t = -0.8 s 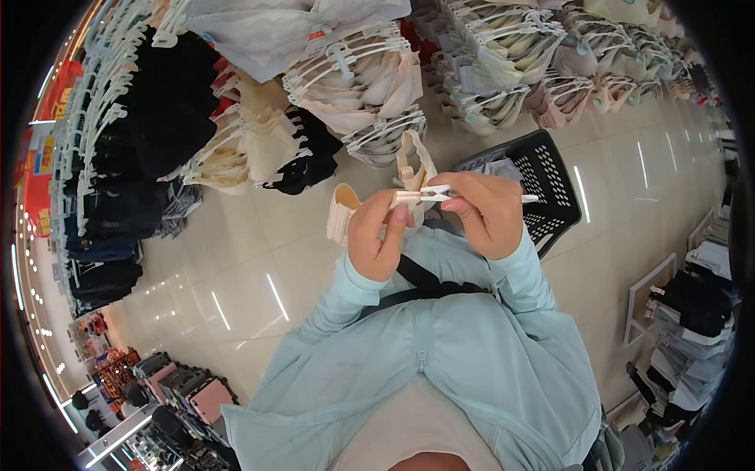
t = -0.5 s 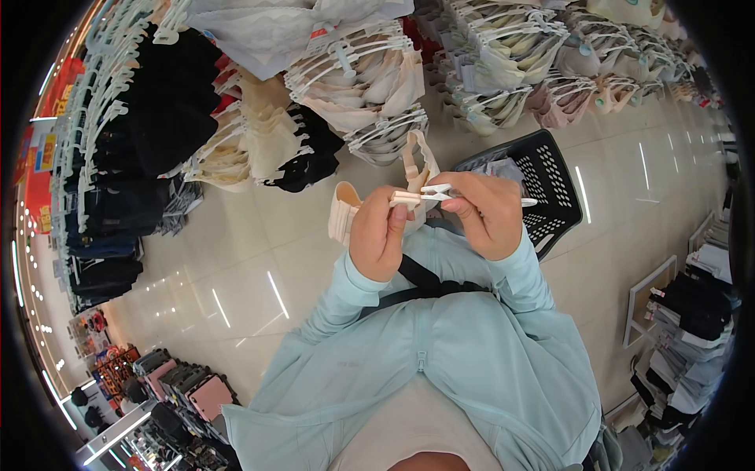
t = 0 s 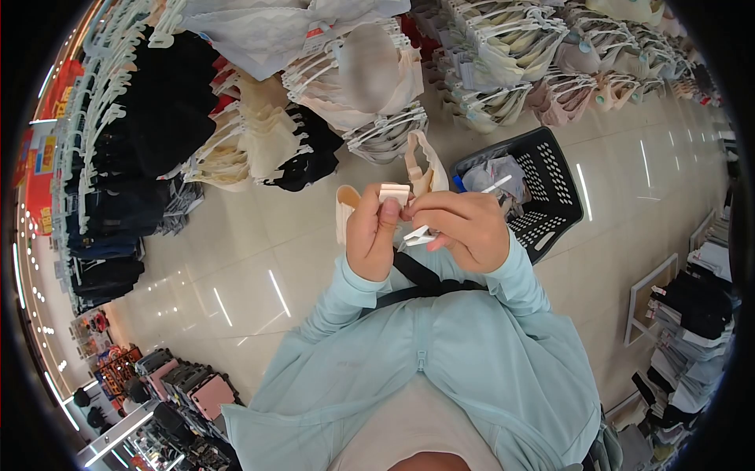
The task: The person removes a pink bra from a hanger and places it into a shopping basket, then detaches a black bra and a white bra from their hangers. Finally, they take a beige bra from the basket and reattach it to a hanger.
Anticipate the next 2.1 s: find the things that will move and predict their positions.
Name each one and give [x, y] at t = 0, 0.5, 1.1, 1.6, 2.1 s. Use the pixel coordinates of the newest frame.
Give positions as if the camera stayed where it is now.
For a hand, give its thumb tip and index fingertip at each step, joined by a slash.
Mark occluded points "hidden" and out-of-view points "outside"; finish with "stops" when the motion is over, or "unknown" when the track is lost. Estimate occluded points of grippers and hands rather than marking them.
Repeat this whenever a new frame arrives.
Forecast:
left hand: [392, 201]/[404, 194] [393, 202]/[407, 194] [393, 210]/[404, 200] [400, 215]/[405, 206] [397, 208]/[406, 204]

